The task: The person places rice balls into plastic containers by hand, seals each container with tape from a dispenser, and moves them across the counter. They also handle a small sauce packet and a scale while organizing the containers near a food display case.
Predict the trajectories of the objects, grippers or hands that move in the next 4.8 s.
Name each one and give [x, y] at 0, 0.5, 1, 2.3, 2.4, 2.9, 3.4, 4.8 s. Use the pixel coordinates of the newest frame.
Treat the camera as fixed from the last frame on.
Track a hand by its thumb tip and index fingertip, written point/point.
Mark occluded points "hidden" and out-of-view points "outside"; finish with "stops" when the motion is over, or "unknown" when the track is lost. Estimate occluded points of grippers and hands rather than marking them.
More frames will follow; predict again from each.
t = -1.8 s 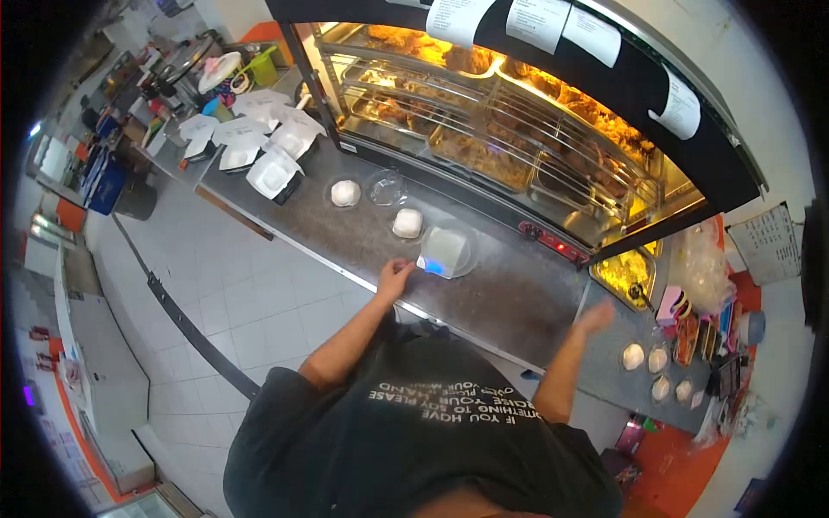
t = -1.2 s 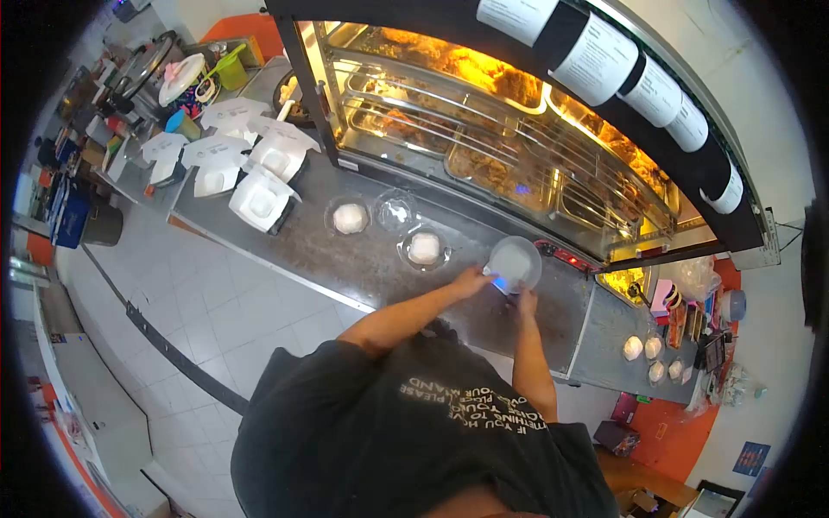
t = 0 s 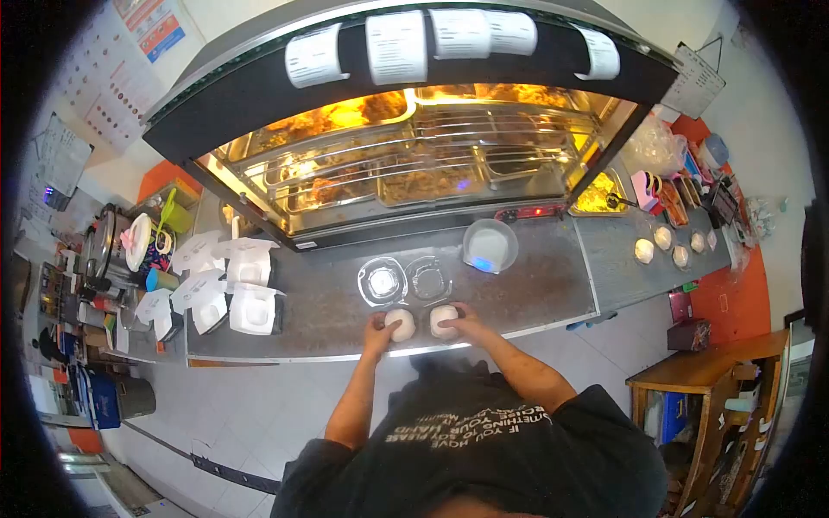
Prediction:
clear clamshell container with rice ball: [399, 324] [507, 336] [565, 283] [560, 277] stops
clear clamshell container with rice ball: [443, 321] [540, 334] [618, 281] [613, 268] [613, 267] [607, 265] [610, 263] [607, 248]
left hand: [400, 322]/[385, 316] [507, 336]/[494, 318] [572, 280]/[562, 260] [611, 280]/[604, 279] [614, 280]/[605, 277] [609, 283]/[607, 283] [623, 278]/[622, 279] [621, 263]/[620, 264]
right hand: [442, 323]/[449, 305] [554, 339]/[548, 322] [625, 285]/[626, 270] [641, 273]/[638, 263] [641, 272]/[638, 262] [629, 274]/[625, 276] [667, 197]/[665, 198] [632, 258]/[633, 265]

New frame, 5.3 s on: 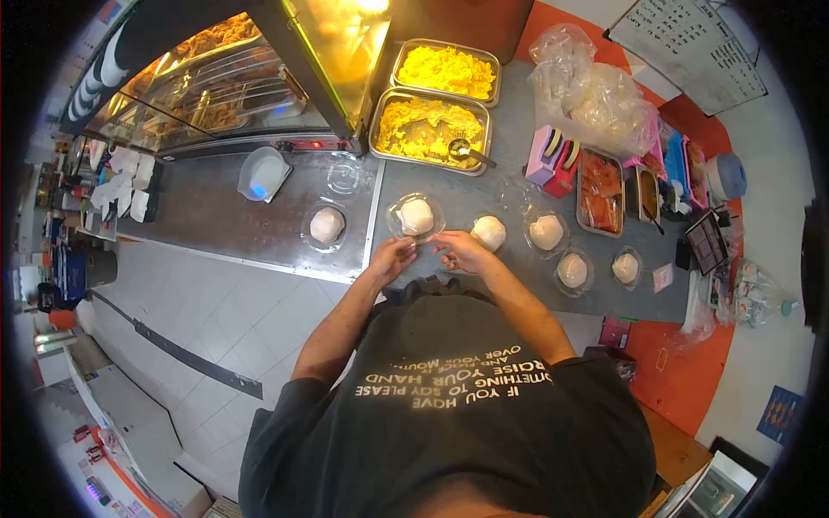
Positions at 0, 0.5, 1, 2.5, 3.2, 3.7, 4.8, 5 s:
left hand: [409, 240]/[407, 240] [396, 221]/[395, 226] [412, 217]/[406, 225] [408, 232]/[400, 232] [400, 234]/[395, 233] [400, 239]/[395, 237] stops
right hand: [438, 239]/[431, 241] [419, 231]/[415, 232] [573, 178]/[566, 185] [433, 217]/[432, 223] [423, 230]/[431, 198] [431, 226]/[446, 211] [433, 236]/[429, 240] [426, 240]/[422, 240]

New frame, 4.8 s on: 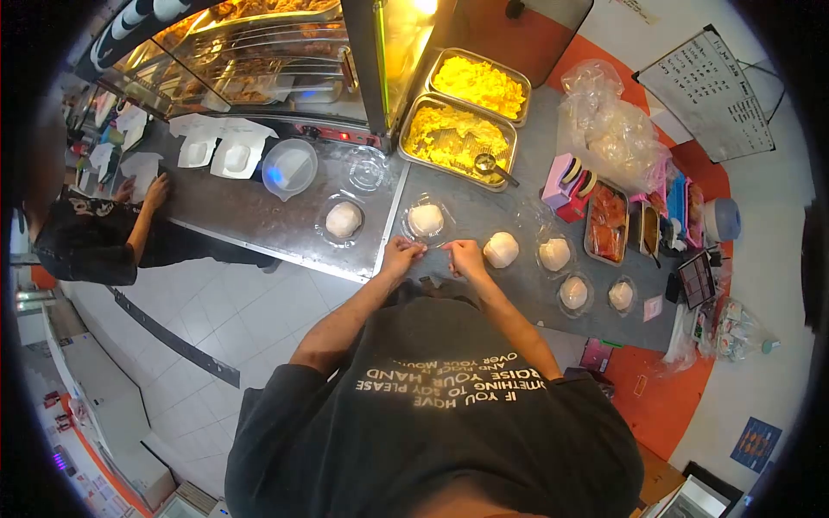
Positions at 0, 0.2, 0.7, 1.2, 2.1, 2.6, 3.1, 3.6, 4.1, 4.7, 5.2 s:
clear clamshell container with rice ball: [343, 219] [343, 219] [345, 216] [345, 229] [346, 220] [350, 224] [384, 239] [418, 254] stops
clear clamshell container with rice ball: [426, 219] [427, 221] [443, 207] stops
left hand: [422, 246]/[413, 243] [422, 247]/[413, 245] [339, 209]/[328, 206] [320, 241]/[321, 239] [326, 240]/[323, 237] [328, 249]/[329, 249] [367, 266]/[371, 268] [412, 282]/[417, 283] [425, 286]/[425, 288] stops
right hand: [451, 245]/[447, 249] [444, 248]/[440, 248] [455, 218]/[462, 213] [356, 197]/[352, 181] [360, 228]/[361, 226] [362, 242]/[362, 240] [399, 257]/[399, 258] [475, 266]/[475, 270] [583, 201]/[576, 204] [577, 218]/[575, 218] [437, 275]/[439, 285]

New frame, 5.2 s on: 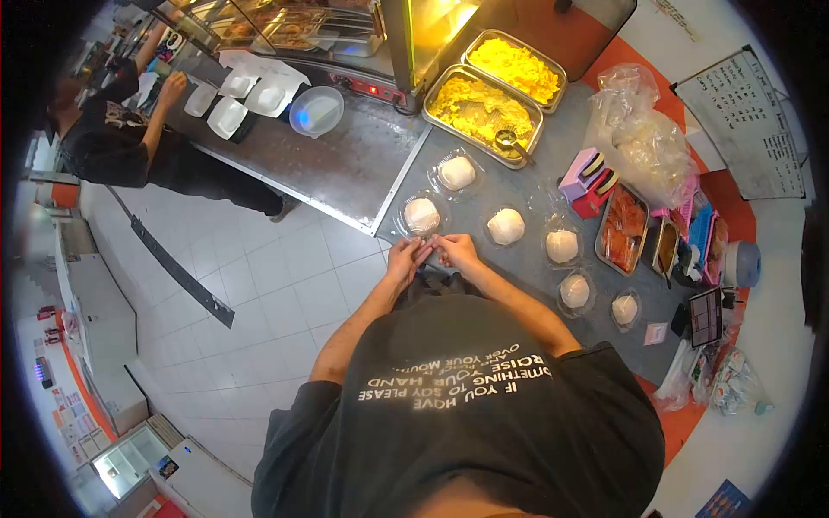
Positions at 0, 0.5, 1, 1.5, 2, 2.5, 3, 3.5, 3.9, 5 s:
clear clamshell container with rice ball: [421, 215] [419, 211] [418, 213] [404, 218] [411, 209] [409, 209] [405, 208] [416, 216] [410, 220] [418, 216]
left hand: [418, 238]/[419, 240] [412, 235]/[413, 236] [412, 238]/[413, 241] [378, 228]/[383, 231] [391, 218]/[390, 229] [417, 234]/[420, 235] [410, 233]/[414, 233] [406, 243]/[408, 247] [404, 224]/[389, 227] [419, 224]/[421, 204]
right hand: [435, 234]/[435, 245] [448, 243]/[443, 249] [431, 237]/[427, 241] [593, 201]/[600, 205] [592, 208]/[591, 208] [467, 223]/[466, 228] [431, 221]/[438, 228] [457, 240]/[446, 232] [600, 199]/[596, 204] [446, 212]/[449, 219]

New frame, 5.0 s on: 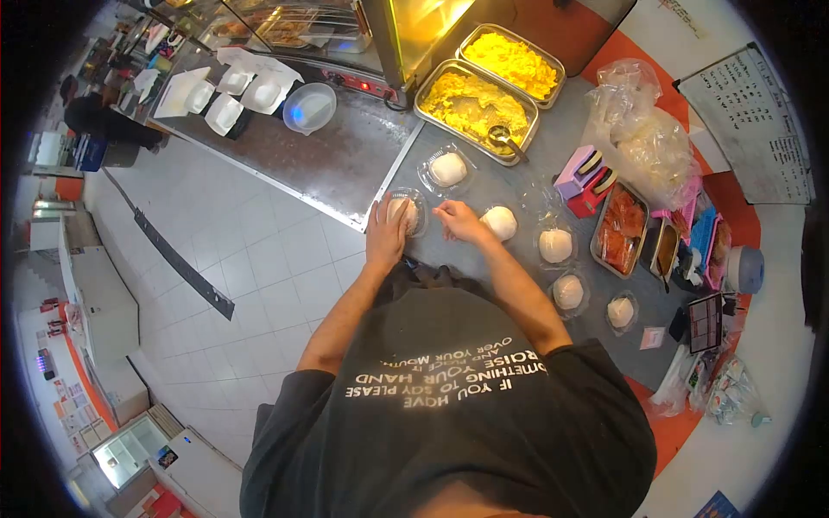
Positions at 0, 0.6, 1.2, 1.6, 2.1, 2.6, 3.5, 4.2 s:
left hand: [406, 222]/[408, 202] [415, 232]/[405, 200] [403, 204]/[403, 201] [418, 206]/[417, 198] [420, 229]/[419, 198] [418, 229]/[416, 198] [399, 216]/[383, 189] [472, 229]/[470, 223]
right hand: [434, 210]/[437, 217] [435, 214]/[433, 214] [423, 209]/[418, 202] [431, 207]/[431, 209] [431, 210]/[431, 214] [444, 213]/[452, 205] [466, 225]/[466, 230] [529, 222]/[541, 219]

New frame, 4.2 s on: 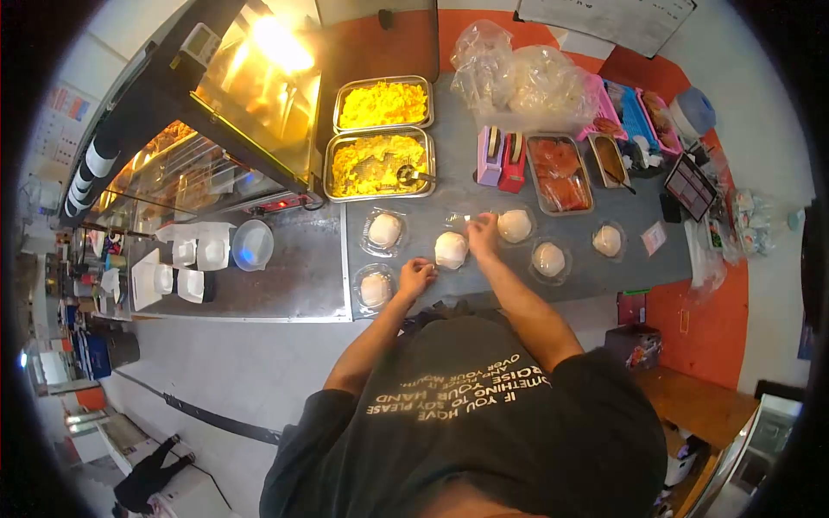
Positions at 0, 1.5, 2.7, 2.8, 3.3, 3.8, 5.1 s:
clear clamshell container with rice ball: [451, 249] [442, 268] [438, 263] [439, 264] [437, 265] [434, 266] [434, 275]
clear clamshell container with rice ball: [514, 225] [475, 220] [457, 219] stops
left hand: [431, 266]/[427, 261] [433, 292]/[433, 292] [437, 287]/[441, 289] [440, 288]/[442, 289] [440, 289]/[438, 289] [437, 289]/[437, 290] [444, 299]/[445, 298]
right hand: [472, 228]/[482, 219] [472, 221]/[481, 199] [459, 282]/[462, 290] [455, 280]/[459, 290] [456, 283]/[459, 291] [463, 277]/[468, 279] [513, 165]/[513, 169]

